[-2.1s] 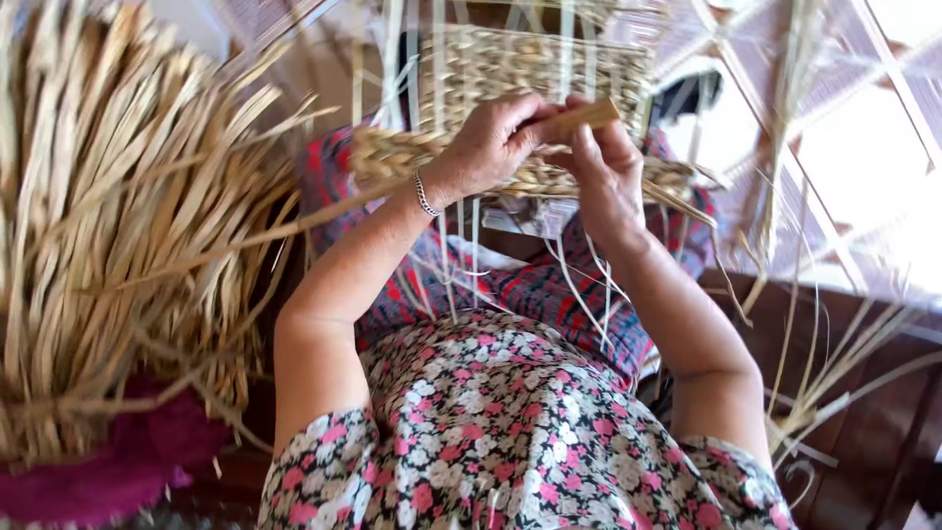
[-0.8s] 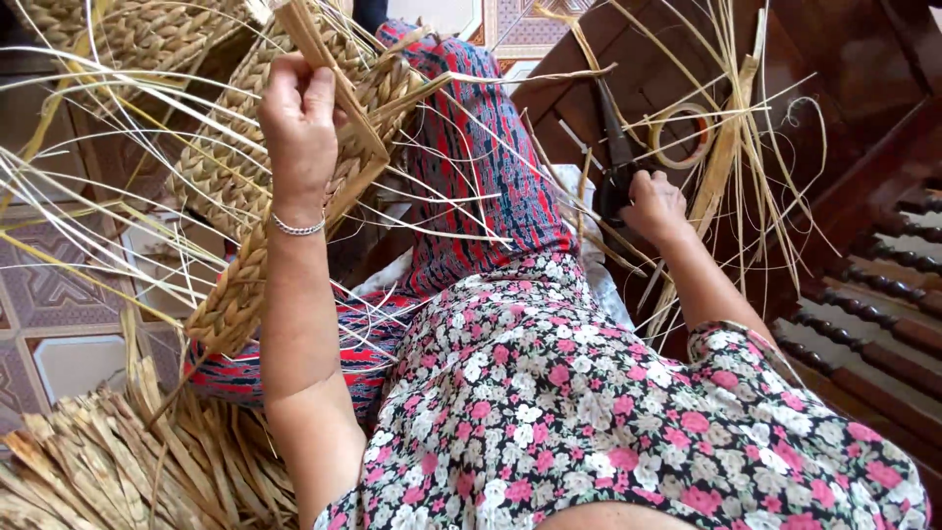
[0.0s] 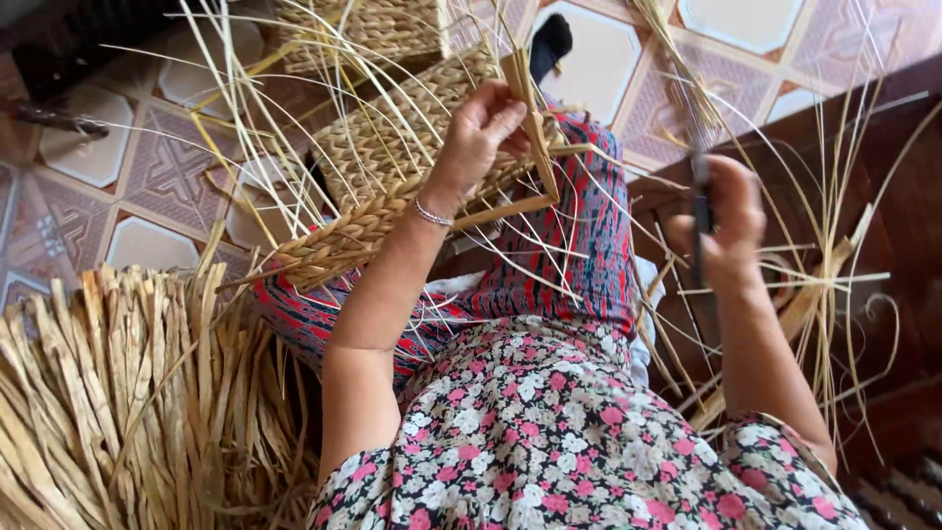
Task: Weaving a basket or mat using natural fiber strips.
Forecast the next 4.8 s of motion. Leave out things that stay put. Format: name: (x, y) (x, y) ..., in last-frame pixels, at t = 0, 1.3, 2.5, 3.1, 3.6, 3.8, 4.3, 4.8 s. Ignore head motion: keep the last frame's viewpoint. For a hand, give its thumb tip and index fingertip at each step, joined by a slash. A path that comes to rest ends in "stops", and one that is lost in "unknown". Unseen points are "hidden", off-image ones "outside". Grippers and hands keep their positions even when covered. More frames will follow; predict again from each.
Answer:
partly woven wire-frame basket: (397, 169) (397, 169) (397, 169) (397, 169) (388, 147) stops
black scissors: (699, 199) (541, 161) (732, 261) (570, 228) stops
long dried fiber strip: (548, 199) (525, 244) (403, 175) (491, 178) outside (620, 122) (625, 93) (643, 122)
left hand: (518, 105)/(524, 104) (526, 130)/(536, 133) (452, 47)/(452, 41) (464, 52)/(461, 53) (457, 126)/(453, 120) (455, 140)/(451, 142) (461, 135)/(452, 134) (456, 117)/(460, 105)
right hand: (667, 217)/(710, 166) (546, 199)/(568, 140) (731, 282)/(747, 273) (597, 10)/(596, 32) (525, 32)/(528, 35) (475, 109)/(489, 104) (463, 129)/(478, 110) (514, 147)/(517, 127)

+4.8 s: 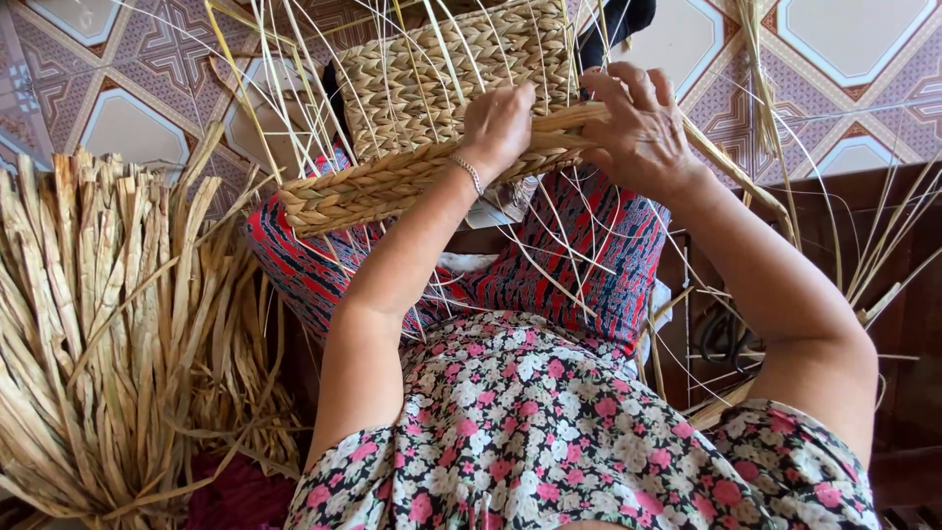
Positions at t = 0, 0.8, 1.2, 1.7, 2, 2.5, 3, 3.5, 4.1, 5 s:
long dried fiber strip: (721, 162) (675, 169) (695, 170) (567, 138) (575, 139) (575, 134) (794, 82) (798, 51) (752, 106) (603, 122)
left hand: (517, 98)/(524, 86) (575, 139)/(543, 138) (534, 105)/(531, 111) (540, 116)/(538, 105) (540, 116)/(531, 118) (541, 101)/(524, 47) (564, 118)/(566, 115) (594, 131)/(566, 131) (559, 103)/(554, 102) (537, 72)/(553, 55)
right hand: (581, 155)/(592, 135) (582, 91)/(628, 60) (643, 92)/(660, 55) (559, 120)/(586, 107) (553, 124)/(594, 108) (596, 131)/(618, 119) (612, 107)/(637, 103) (611, 94)/(643, 89) (588, 114)/(626, 117) (617, 154)/(630, 106)

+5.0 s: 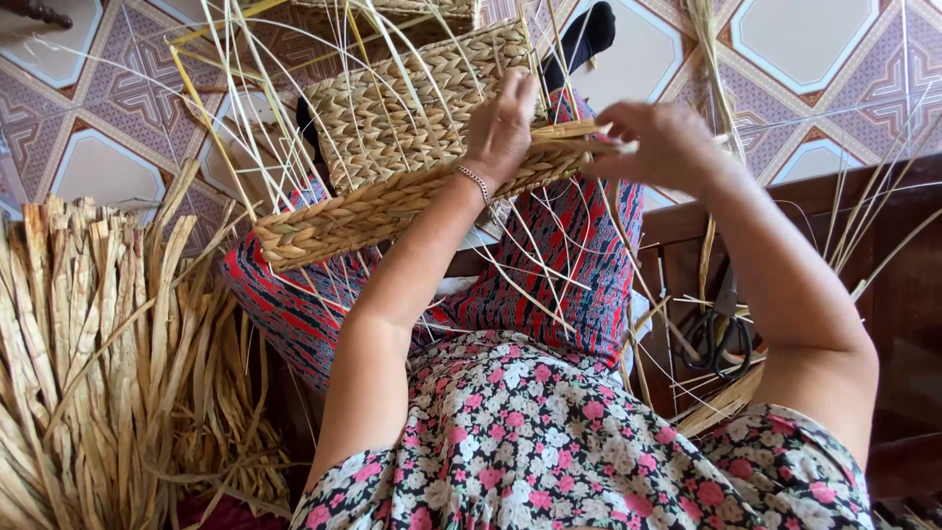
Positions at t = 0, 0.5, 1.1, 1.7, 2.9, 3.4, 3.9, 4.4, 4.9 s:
long dried fiber strip: (574, 135) (582, 134) (644, 158) (602, 151) (680, 136) (624, 40) (562, 34) (527, 26) (536, 31)
left hand: (509, 91)/(522, 75) (542, 153)/(554, 136) (560, 115)/(552, 117) (541, 126)/(539, 126) (565, 128)/(572, 123) (564, 124)/(560, 125) (553, 109)/(547, 94) (544, 103)/(529, 74) (561, 128)/(564, 134)
right hand: (589, 166)/(598, 120) (584, 81)/(586, 76) (619, 100)/(628, 104) (556, 119)/(582, 112) (708, 162)/(746, 137) (607, 89)/(618, 75) (589, 144)/(606, 135) (598, 107)/(610, 117) (576, 74)/(571, 64)

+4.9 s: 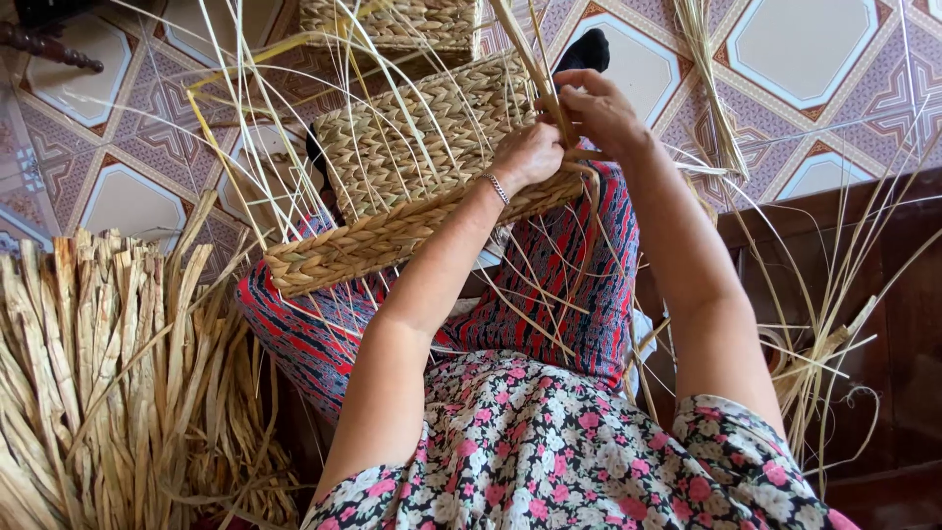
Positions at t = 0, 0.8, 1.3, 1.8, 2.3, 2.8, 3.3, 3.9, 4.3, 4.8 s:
long dried fiber strip: (527, 56) (554, 76) (511, 74) (701, 110) (634, 66) (425, 76) (455, 47) (503, 34) (591, 30) (516, 35)
left hand: (555, 146)/(558, 152) (556, 140)/(555, 134) (536, 132)/(528, 96) (544, 132)/(538, 100) (588, 140)/(578, 104) (560, 122)/(569, 118) (582, 146)/(579, 133) (575, 97)/(569, 106) (602, 68)/(587, 89) (564, 73)/(565, 100)
right hand: (566, 94)/(561, 85) (604, 77)/(596, 98) (636, 90)/(632, 109) (814, 68)/(807, 49) outside (591, 184)/(616, 131) (588, 104)/(594, 111) (578, 131)/(590, 130) (593, 119)/(599, 116) (595, 113)/(602, 116)

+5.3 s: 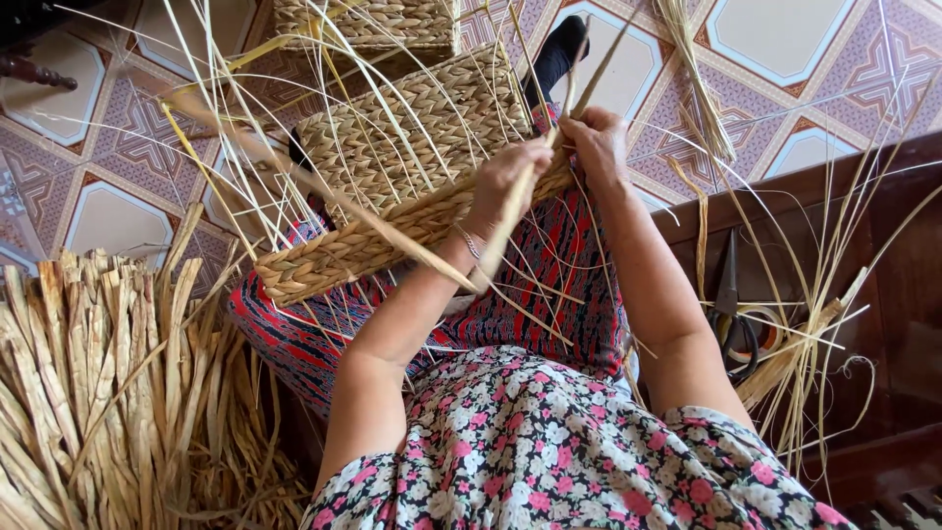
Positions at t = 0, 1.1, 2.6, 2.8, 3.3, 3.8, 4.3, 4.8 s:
long dried fiber strip: (464, 280) (560, 337) (480, 273) (439, 212) (341, 89) (302, 112) (372, 226) (365, 214)
left hand: (539, 153)/(543, 150) (536, 149)/(521, 111) (484, 228)/(521, 195) (505, 208)/(513, 189) (481, 236)/(516, 213) (511, 120)/(509, 125) (482, 168)/(473, 129) (537, 196)/(530, 184)
right hand: (564, 115)/(562, 120) (546, 115)/(541, 124) (543, 115)/(534, 117) (544, 114)/(539, 120) (539, 117)/(532, 121) (540, 124)/(533, 114) (531, 150)/(533, 145) (506, 139)/(515, 129)

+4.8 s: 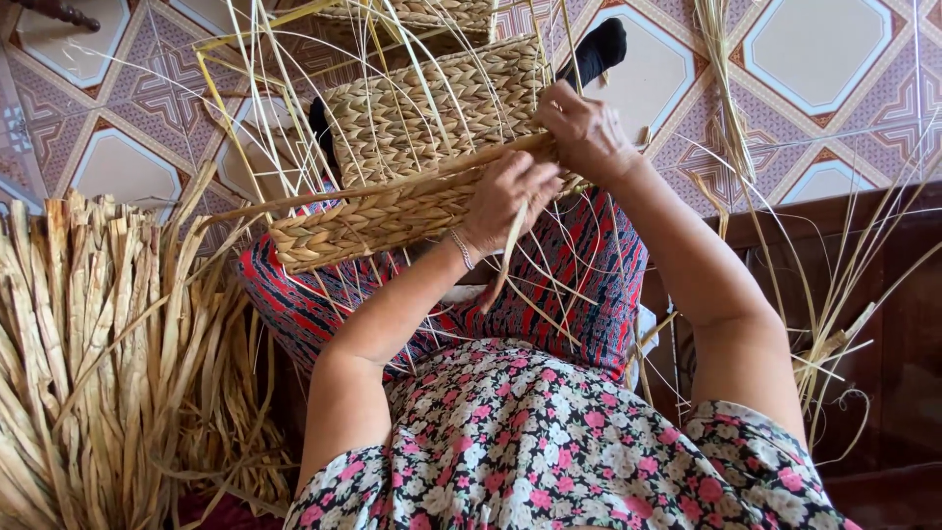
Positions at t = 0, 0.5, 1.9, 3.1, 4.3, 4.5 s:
long dried fiber strip: (383, 187) (372, 200) (394, 197) (323, 108) (373, 206) (363, 211)
left hand: (561, 188)/(555, 175) (530, 128)/(528, 97) (503, 217)/(488, 186) (535, 154)/(518, 162) (494, 182)/(487, 166) (484, 142)/(487, 138)
right hand: (535, 126)/(545, 117) (555, 128)/(551, 126) (534, 124)/(531, 109) (526, 136)/(526, 136) (512, 124)/(508, 117) (509, 148)/(504, 142)

